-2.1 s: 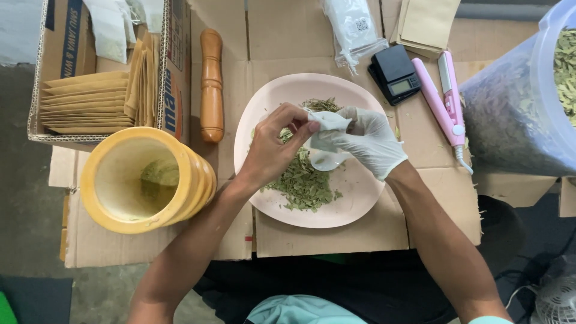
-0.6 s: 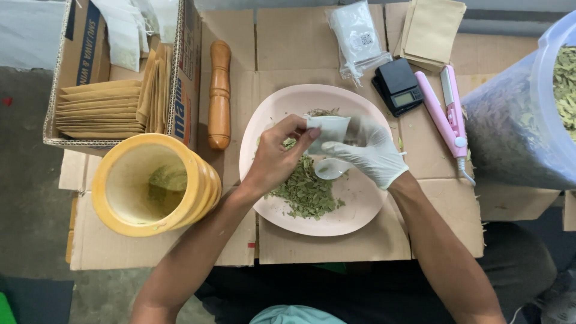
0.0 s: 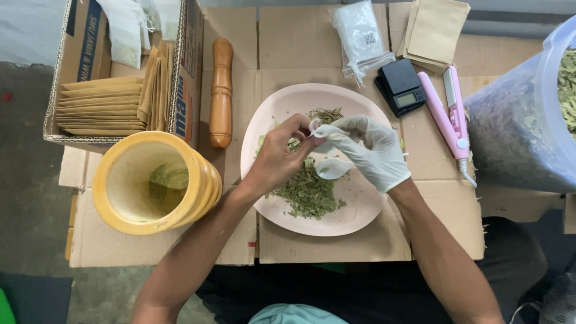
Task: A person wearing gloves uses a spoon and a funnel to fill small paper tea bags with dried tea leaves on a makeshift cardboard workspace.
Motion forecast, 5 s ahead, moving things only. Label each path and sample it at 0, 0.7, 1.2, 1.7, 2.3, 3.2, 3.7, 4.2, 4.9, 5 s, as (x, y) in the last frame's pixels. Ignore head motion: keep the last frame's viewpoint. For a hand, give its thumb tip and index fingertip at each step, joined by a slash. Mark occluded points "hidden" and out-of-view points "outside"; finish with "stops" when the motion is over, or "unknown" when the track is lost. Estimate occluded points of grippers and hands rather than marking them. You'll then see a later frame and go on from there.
white paper tea bag: (322, 135) (320, 140) (317, 139) (324, 136) (327, 137) (331, 142) (340, 134) (336, 140) (322, 134) (323, 134)
left hand: (320, 137)/(322, 133) (316, 134)/(323, 130) (316, 133)/(320, 130) (322, 138)/(320, 130) (324, 135)/(325, 130) (322, 134)/(326, 127) (323, 134)/(328, 127) (321, 137)/(322, 131) (313, 127)/(312, 122) (312, 127)/(310, 123)
right hand: (326, 134)/(330, 126) (331, 140)/(333, 129) (328, 138)/(331, 129) (313, 148)/(323, 136) (316, 146)/(322, 138) (317, 152)/(322, 139) (331, 136)/(334, 130) (320, 148)/(322, 137) (394, 104)/(419, 82) (392, 103)/(414, 81)

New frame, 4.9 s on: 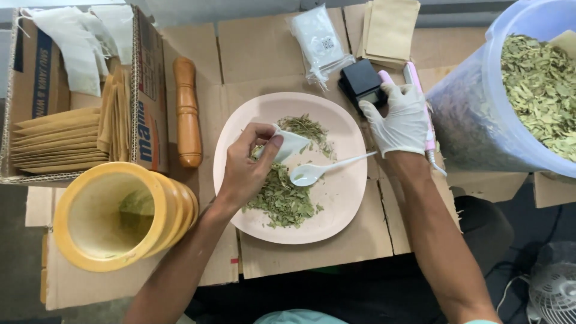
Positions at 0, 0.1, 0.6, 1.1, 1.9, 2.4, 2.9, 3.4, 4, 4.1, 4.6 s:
white paper tea bag: (288, 144) (289, 144) (288, 144) (292, 149) (301, 141) (311, 138) (311, 142) (311, 140) (308, 145) stops
left hand: (278, 138)/(277, 134) (277, 138)/(275, 134) (275, 138)/(274, 133) (283, 141)/(277, 134) (288, 141)/(289, 135) (299, 152)/(298, 144) (297, 153)/(294, 142) (293, 151)/(295, 147) (296, 155)/(295, 150) (296, 157)/(296, 149) (304, 148)/(301, 140)
right hand: (358, 104)/(379, 82) (357, 104)/(374, 81) (377, 99)/(378, 75) (310, 148)/(317, 108) (304, 146)/(306, 144) (293, 160)/(298, 151) (294, 165)/(306, 160) (305, 166)/(309, 153) (298, 166)/(302, 148) (305, 162)/(309, 151) (316, 144)/(316, 123)

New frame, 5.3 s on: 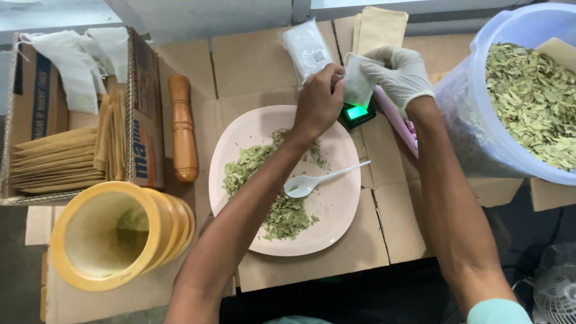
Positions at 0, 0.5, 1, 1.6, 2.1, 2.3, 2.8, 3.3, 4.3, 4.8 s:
white paper tea bag: (358, 82) (356, 83) (355, 86) (195, 75) (39, 65) (52, 65) (74, 78) (78, 83) hidden hidden
left hand: (341, 81)/(344, 75) (341, 81)/(345, 65) (349, 79)/(338, 39) (179, 68)/(190, 73) (24, 98)/(30, 51) (76, 119)/(37, 26) (89, 88)/(50, 22) (92, 105)/(26, 21) (84, 98)/(43, 33) (90, 101)/(35, 30)
right hand: (363, 65)/(363, 60) (364, 67)/(365, 56) (362, 66)/(361, 52) (182, 74)/(184, 50) (47, 48)/(47, 60) (56, 50)/(61, 57) (80, 67)/(83, 76) (84, 73)/(80, 75) (100, 77)/(88, 72) (110, 78)/(105, 77)

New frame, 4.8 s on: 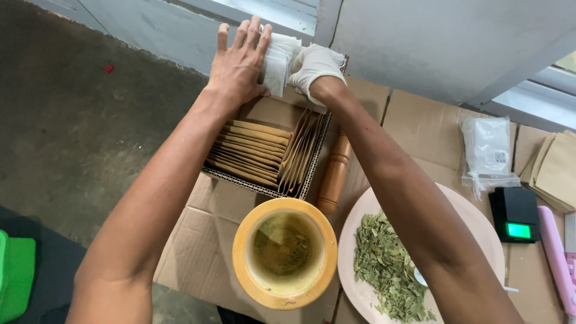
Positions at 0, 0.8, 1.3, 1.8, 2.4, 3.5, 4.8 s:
clear plastic pack of empty tea bags: (488, 151) (486, 134) (485, 124) (485, 135) (492, 148) (493, 147) (514, 174)
left hand: (264, 93)/(268, 25) (432, 130)/(438, 115) (456, 139)/(462, 143) (478, 153)/(475, 155) (497, 155)/(491, 159) (507, 162)/(494, 165) (470, 215)/(459, 205)
right hand: (291, 84)/(291, 82) (460, 149)/(471, 158) (486, 184)/(484, 173) (481, 184)/(483, 175) (483, 180)/(489, 171) (486, 183)/(496, 181) (476, 212)/(476, 206)

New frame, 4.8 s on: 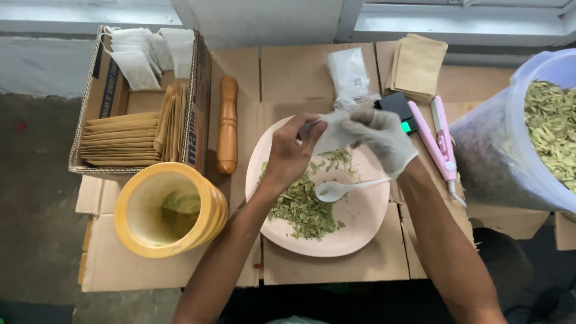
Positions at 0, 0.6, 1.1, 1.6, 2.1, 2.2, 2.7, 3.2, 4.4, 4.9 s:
white paper tea bag: (334, 132) (326, 146) (326, 147) (328, 149) (335, 154) (337, 156) (335, 159) (336, 156) (323, 154) (294, 150)
left hand: (326, 124)/(322, 120) (335, 152)/(336, 140) (327, 145)/(331, 141) (326, 146)/(329, 143) (329, 150)/(338, 152) (333, 155)/(339, 156) (336, 155)/(337, 154) (334, 151)/(336, 149) (341, 164)/(337, 133) (311, 156)/(304, 126)
right hand: (341, 122)/(343, 118) (336, 142)/(336, 142) (340, 142)/(339, 142) (356, 148)/(355, 140) (337, 179)/(332, 156) (330, 181)/(325, 160) (334, 175)/(330, 166) (338, 170)/(333, 159) (358, 161)/(356, 140) (357, 202)/(356, 187)

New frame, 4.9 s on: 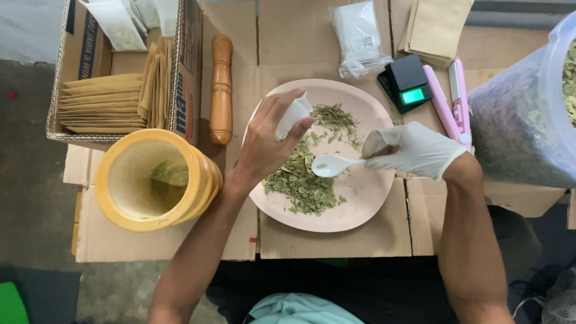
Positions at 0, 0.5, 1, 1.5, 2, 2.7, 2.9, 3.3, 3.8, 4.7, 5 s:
white paper tea bag: (293, 115) (280, 114) (282, 113) (284, 114) (299, 123) (319, 136) (321, 139) (327, 147) (322, 140) (301, 121) (303, 122)
white plastic spoon: (347, 164) (339, 140) (336, 108) (332, 120) (357, 124) (364, 117) (357, 122) (350, 131) (357, 121) (345, 115) (337, 136)
left hand: (312, 122)/(305, 88) (296, 119)/(286, 89) (299, 117)/(287, 86) (302, 122)/(289, 87) (316, 136)/(308, 99) (334, 156)/(332, 112) (337, 158)/(334, 115) (337, 160)/(342, 122) (335, 160)/(329, 109) (314, 133)/(301, 90) (316, 135)/(306, 94)
right hand: (361, 174)/(360, 158) (388, 200)/(343, 143) (357, 98)/(355, 95) (342, 109)/(344, 108) (378, 100)/(371, 107) (390, 93)/(381, 100) (370, 104)/(364, 106) (341, 129)/(343, 120) (388, 104)/(375, 104) (359, 104)/(351, 107) (349, 118)/(344, 126)

